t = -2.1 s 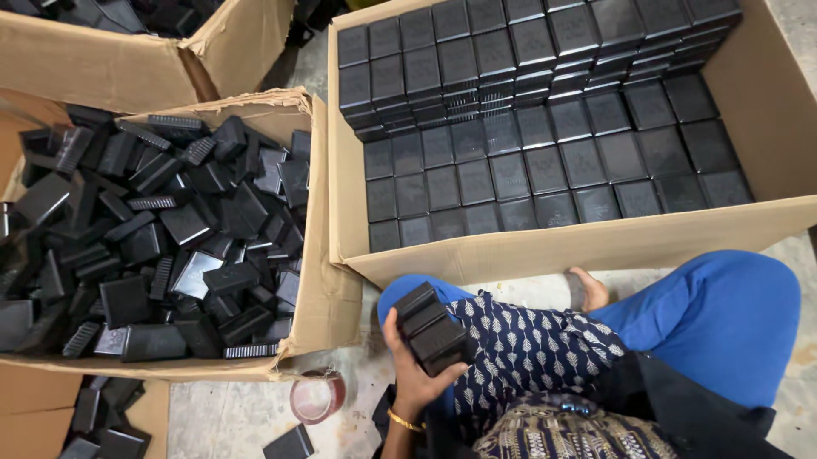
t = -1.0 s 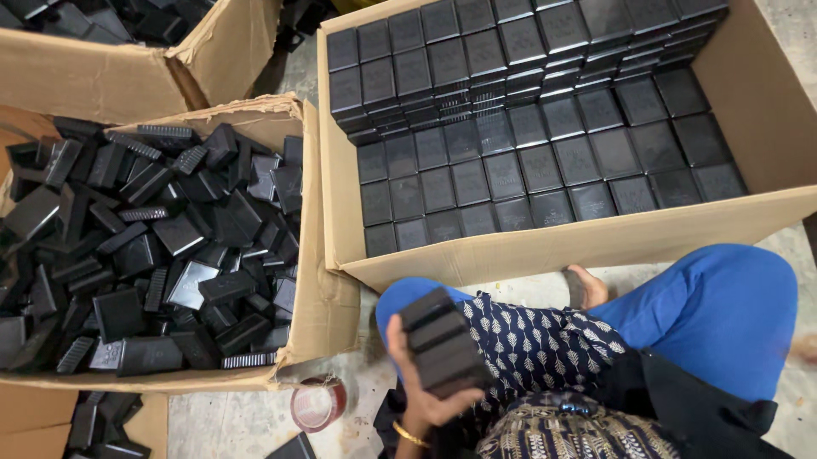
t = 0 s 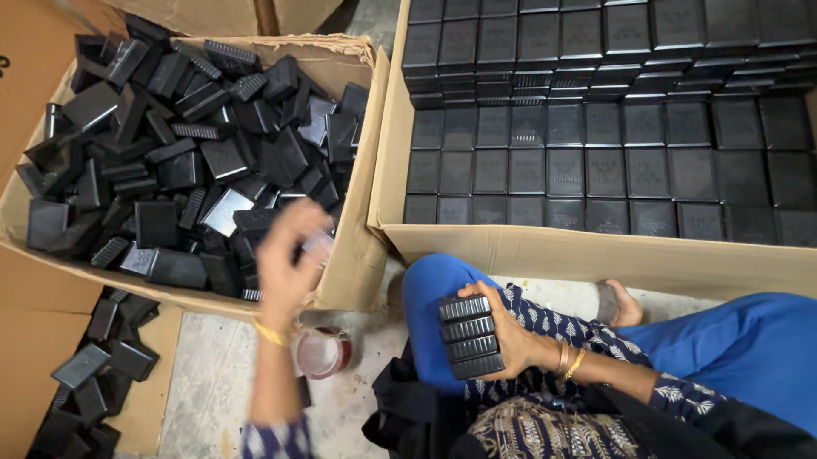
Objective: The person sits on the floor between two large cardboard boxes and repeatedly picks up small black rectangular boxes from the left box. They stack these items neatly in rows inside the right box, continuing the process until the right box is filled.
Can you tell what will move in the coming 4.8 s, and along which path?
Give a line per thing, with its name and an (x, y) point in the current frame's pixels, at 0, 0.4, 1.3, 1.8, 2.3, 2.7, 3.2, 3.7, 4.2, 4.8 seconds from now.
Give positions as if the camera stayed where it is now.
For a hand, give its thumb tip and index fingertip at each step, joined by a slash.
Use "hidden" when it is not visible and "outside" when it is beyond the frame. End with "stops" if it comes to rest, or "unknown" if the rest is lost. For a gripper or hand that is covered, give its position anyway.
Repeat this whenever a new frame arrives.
stack of small black boxes: (470, 337) (479, 339) (485, 333) (487, 333) (479, 329) (482, 334) (476, 339) (481, 337) (488, 331) (496, 332)
small black box: hidden hidden (323, 204) (468, 290) (468, 294) (471, 299) (464, 303) (467, 302) (474, 295) (485, 294)
left hand: (324, 248)/(317, 225) (348, 280)/(339, 257) (328, 218)/(318, 194) (468, 307)/(470, 275) (458, 300)/(456, 273) (461, 339)/(439, 285) (454, 342)/(431, 292) (456, 347)/(434, 293) (470, 348)/(444, 289) (479, 346)/(453, 288)
right hand: (475, 379)/(480, 282) (481, 379)/(480, 283) (487, 373)/(490, 284) (485, 377)/(499, 278) (481, 378)/(473, 292) (485, 383)/(494, 284) (486, 388)/(485, 298) (487, 382)/(491, 287) (492, 379)/(500, 284) (501, 380)/(513, 284)

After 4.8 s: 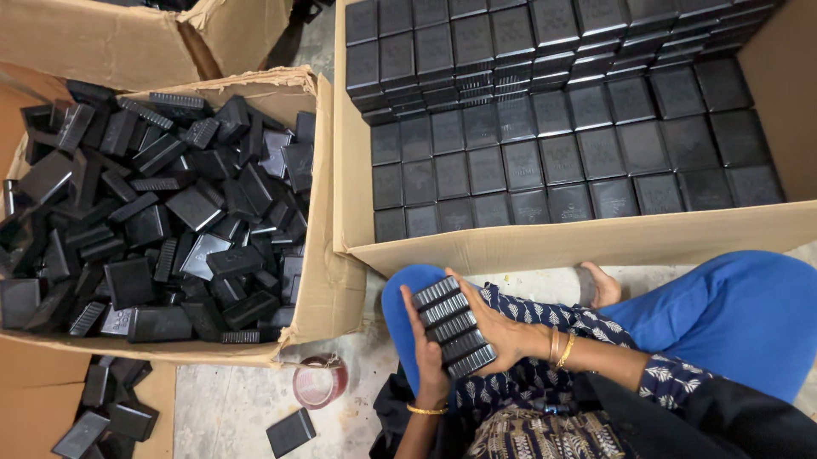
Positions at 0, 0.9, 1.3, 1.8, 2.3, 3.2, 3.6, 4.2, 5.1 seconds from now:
stack of small black boxes: (452, 328) (446, 222) (402, 200) (384, 198) (383, 194) (563, 145) (779, 135) (511, 127) (329, 153)
small black box: (435, 292) (435, 176) hidden hidden hidden hidden hidden hidden hidden
left hand: (429, 345)/(404, 291) (406, 223)/(407, 181) (369, 157)/(394, 164) (374, 161)/(393, 188) (369, 155)/(386, 179) (398, 232)/(385, 219) (482, 225)/(462, 197) (513, 228)/(503, 191) (193, 215)/(186, 221)
right hand: (469, 377)/(462, 276) (457, 287)/(475, 173) (391, 174)/(387, 187) (382, 171)/(379, 196) (382, 168)/(376, 191) (591, 136)/(582, 144) (770, 152)/(760, 157) (515, 118)/(505, 126) (386, 209)/(377, 171)

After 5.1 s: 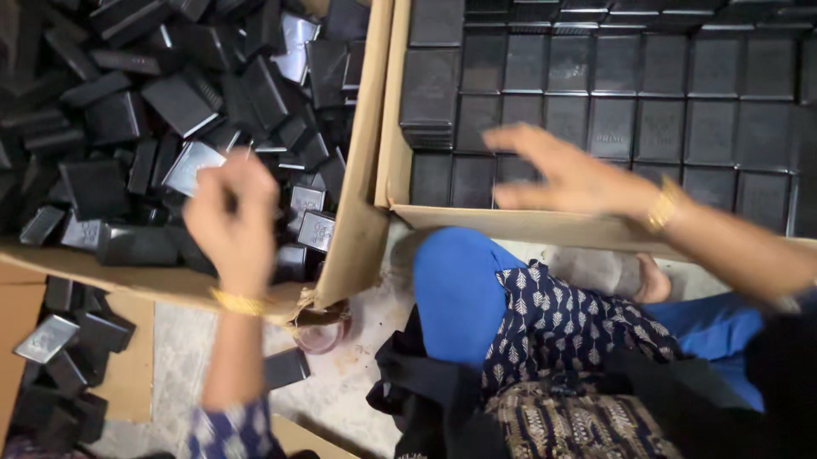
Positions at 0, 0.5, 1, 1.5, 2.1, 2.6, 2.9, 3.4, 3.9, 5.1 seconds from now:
stack of small black boxes: hidden hidden (254, 78) (492, 266) (467, 315) (461, 303) (463, 310) (472, 312) (468, 326) (431, 174)
left hand: (260, 172)/(249, 177) (317, 135)/(286, 80) (288, 121)/(250, 79) (488, 328)/(460, 253) (394, 302)/(397, 251) (334, 83)/(272, 60) (319, 80)/(274, 61) (454, 326)/(453, 264) (431, 319)/(434, 255) (435, 229)/(381, 181)
right hand: (508, 203)/(494, 142) (519, 236)/(513, 171) (535, 238)/(528, 181) (497, 343)/(573, 205) (470, 344)/(458, 270) (465, 332)/(453, 266) (470, 346)/(458, 281) (481, 373)/(500, 274) (486, 389)/(485, 274) (420, 164)/(415, 179)

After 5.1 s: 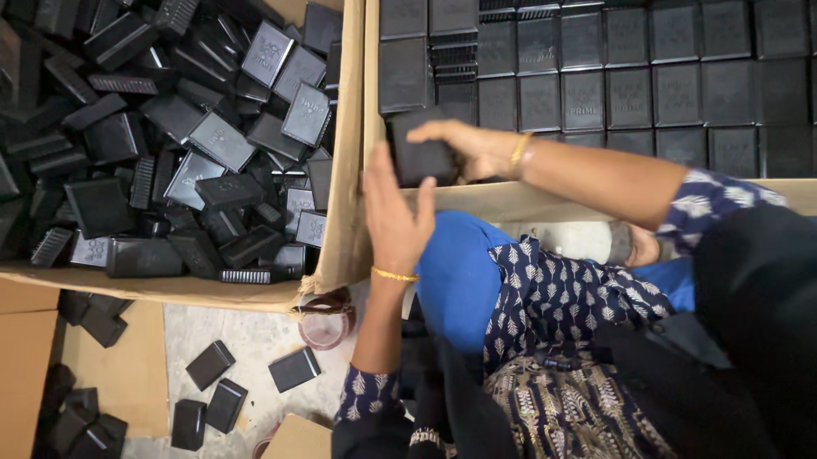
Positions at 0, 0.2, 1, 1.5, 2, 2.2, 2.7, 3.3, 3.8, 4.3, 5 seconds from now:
stack of small black boxes: (423, 147) (418, 164) (410, 138) stops
stack of small black boxes: hidden hidden hidden (293, 104) (383, 213) (454, 266) (468, 277) (454, 258) (442, 253) (450, 256) (470, 246)
left hand: (430, 177)/(377, 139) (439, 188)/(392, 141) (296, 106)/(244, 121) (320, 122)/(293, 108) (415, 256)/(317, 181) (483, 301)/(388, 240) (235, 172)/(218, 152) (217, 188)/(148, 153) (220, 187)/(189, 149) (228, 219)/(220, 199) (271, 221)/(220, 184)
right hand: (412, 131)/(409, 151) (393, 138)/(383, 151) (461, 163)/(459, 113) (478, 156)/(473, 118) (476, 279)/(475, 144) (466, 311)/(451, 206) (478, 307)/(462, 243) (469, 293)/(454, 227) (461, 289)/(446, 224) (467, 293)/(453, 227) (489, 288)/(455, 218)

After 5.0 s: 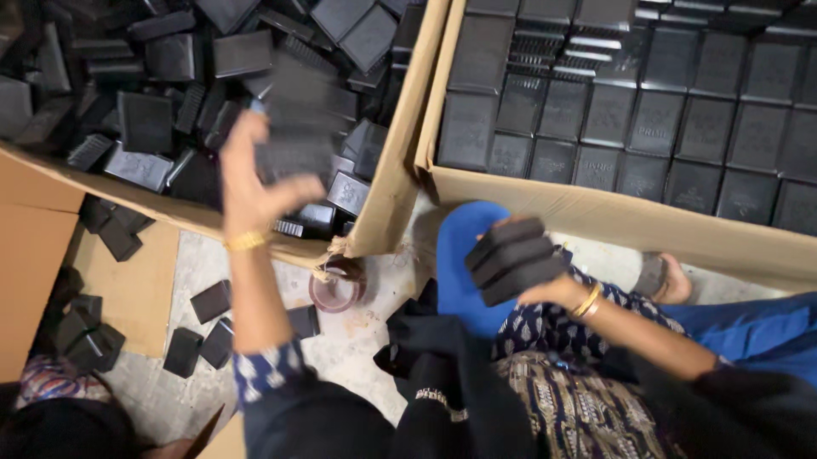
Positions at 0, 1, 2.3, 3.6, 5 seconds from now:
stack of small black boxes: (514, 260) (498, 306) (561, 116) (527, 74) (527, 74)
stack of small black boxes: hidden hidden (415, 238) (546, 225) (622, 261)
left hand: (321, 190)/(277, 140) (460, 297)/(448, 238) (385, 267)/(369, 231) (387, 167)/(381, 144) (301, 123)/(295, 96)
right hand: (519, 304)/(499, 225) (496, 358)/(526, 255) (560, 103)/(555, 75) (548, 239)/(550, 206) (618, 279)/(621, 242)

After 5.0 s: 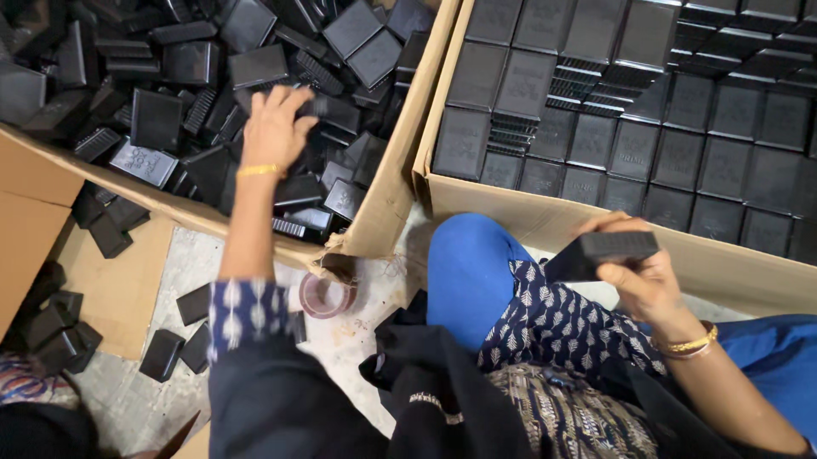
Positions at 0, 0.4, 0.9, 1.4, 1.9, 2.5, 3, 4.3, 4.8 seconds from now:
stack of small black boxes: (600, 254) (503, 267) (523, 284) (523, 278) (486, 290) (482, 319) (480, 327) (477, 312) (471, 325)
left hand: (312, 123)/(308, 98) (480, 273)/(481, 233) (509, 326)/(528, 275) (412, 216)/(408, 175) (227, 162)/(184, 123) (297, 171)/(263, 128) (465, 291)/(456, 240) (454, 308)/(450, 258) (440, 277)/(457, 271)
right hand: (597, 269)/(599, 237) (500, 301)/(518, 257) (544, 313)/(547, 206) (514, 299)/(556, 220) (485, 316)/(481, 257) (501, 352)/(484, 308) (500, 362)/(471, 301) (482, 363)/(500, 270) (480, 363)/(488, 289)

